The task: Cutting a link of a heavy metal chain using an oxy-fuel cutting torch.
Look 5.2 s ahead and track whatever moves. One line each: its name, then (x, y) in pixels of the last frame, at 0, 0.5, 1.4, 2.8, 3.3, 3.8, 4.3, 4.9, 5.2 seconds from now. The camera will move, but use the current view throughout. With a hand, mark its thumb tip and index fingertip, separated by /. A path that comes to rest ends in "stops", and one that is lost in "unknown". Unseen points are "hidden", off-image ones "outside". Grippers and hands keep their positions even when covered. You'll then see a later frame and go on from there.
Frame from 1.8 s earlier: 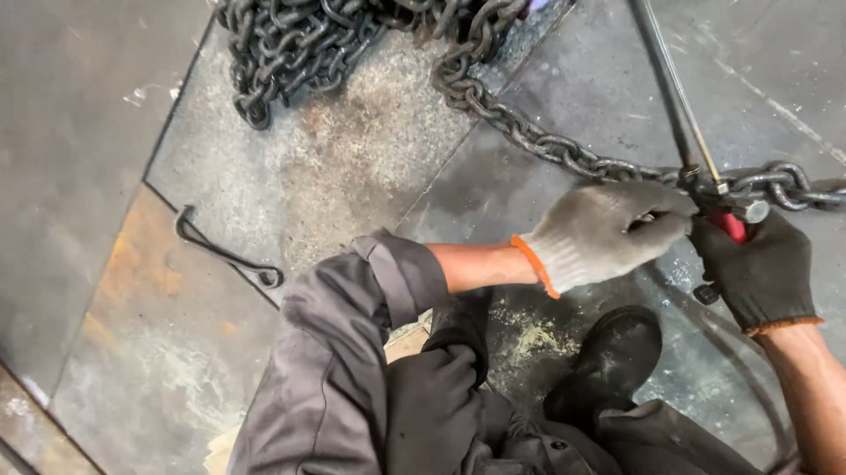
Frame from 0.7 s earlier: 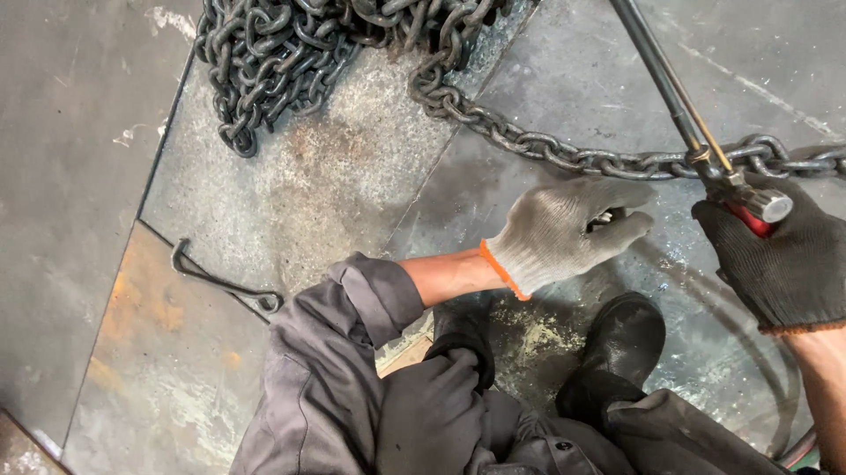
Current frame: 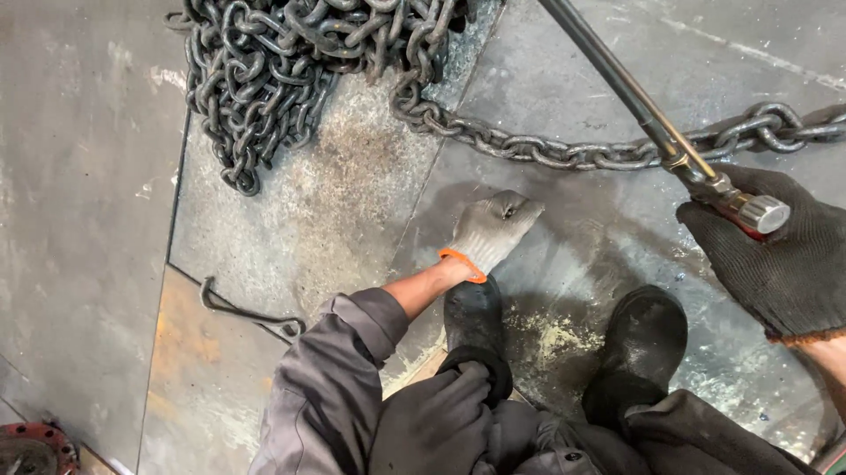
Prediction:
oxy-fuel cutting torch with red handle: (691, 172) (683, 167) (595, 133) (574, 119) (572, 121) (595, 126) stops
left hand: (538, 208)/(532, 212) (570, 215)/(566, 212) (612, 204)/(601, 134) (597, 189)/(596, 121) (599, 181)/(609, 127) (606, 240)/(596, 224) (638, 236)/(630, 223) (640, 230)/(638, 220) (646, 229)/(646, 222)
right hand: (683, 218)/(717, 186) (676, 214)/(701, 191) (614, 178)/(633, 156) (600, 170)/(614, 154) (613, 169)/(630, 162) (604, 163)/(624, 153) stops

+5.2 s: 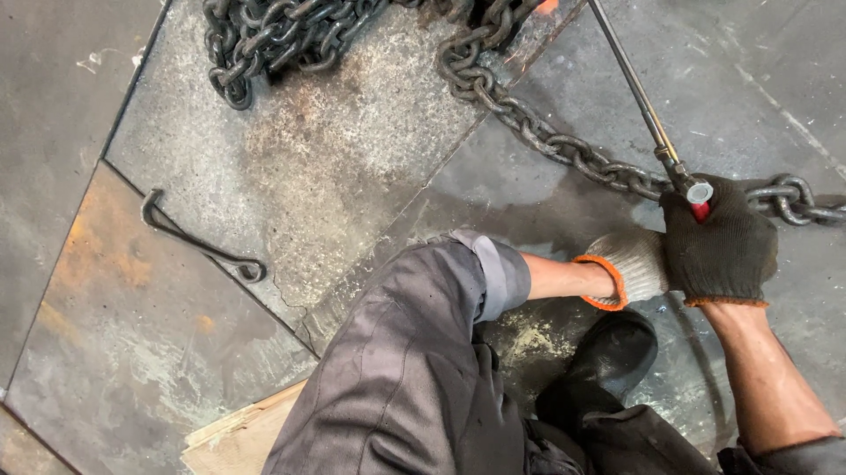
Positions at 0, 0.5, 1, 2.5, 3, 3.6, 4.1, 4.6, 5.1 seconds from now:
left hand: (659, 263)/(657, 256) (657, 216)/(649, 208) (732, 227)/(750, 157) (727, 204)/(746, 154) stops
right hand: (669, 195)/(690, 190) (674, 192)/(703, 196) (688, 192)/(715, 193) (693, 194)/(711, 202) (692, 190)/(713, 192) stops

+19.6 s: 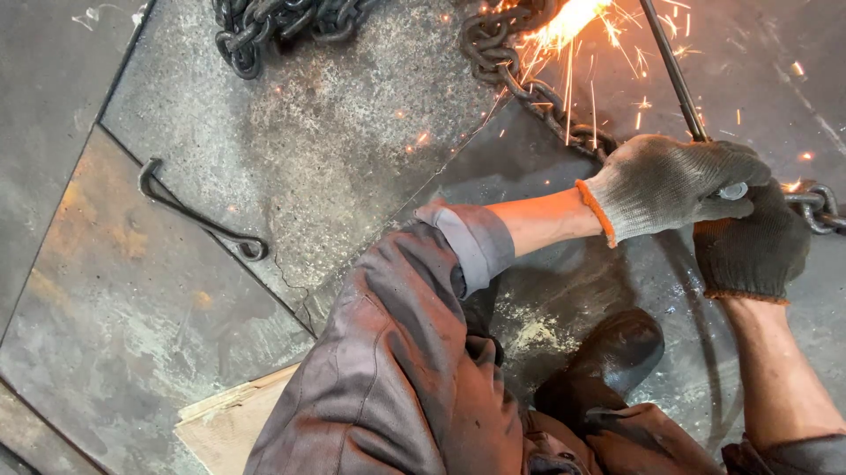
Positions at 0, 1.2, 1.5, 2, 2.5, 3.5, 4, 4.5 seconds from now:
oxy-fuel cutting torch with red handle: (701, 139) (700, 138) (703, 141) (706, 139) (706, 140) (743, 171) (733, 197) (735, 200)
left hand: (749, 210)/(766, 177) (747, 212)/(758, 181) (749, 212)/(760, 183) (750, 215)/(766, 181) (752, 216)/(765, 182) (780, 267)/(819, 243) (669, 223)/(690, 198) (534, 43)/(492, 23)
right hand: (713, 183)/(729, 182) (714, 190)/(724, 185) (723, 208)/(740, 204) (723, 197)/(737, 198) (720, 193)/(730, 188) (718, 259)/(736, 268) (732, 284)/(742, 255) (730, 287)/(742, 254)

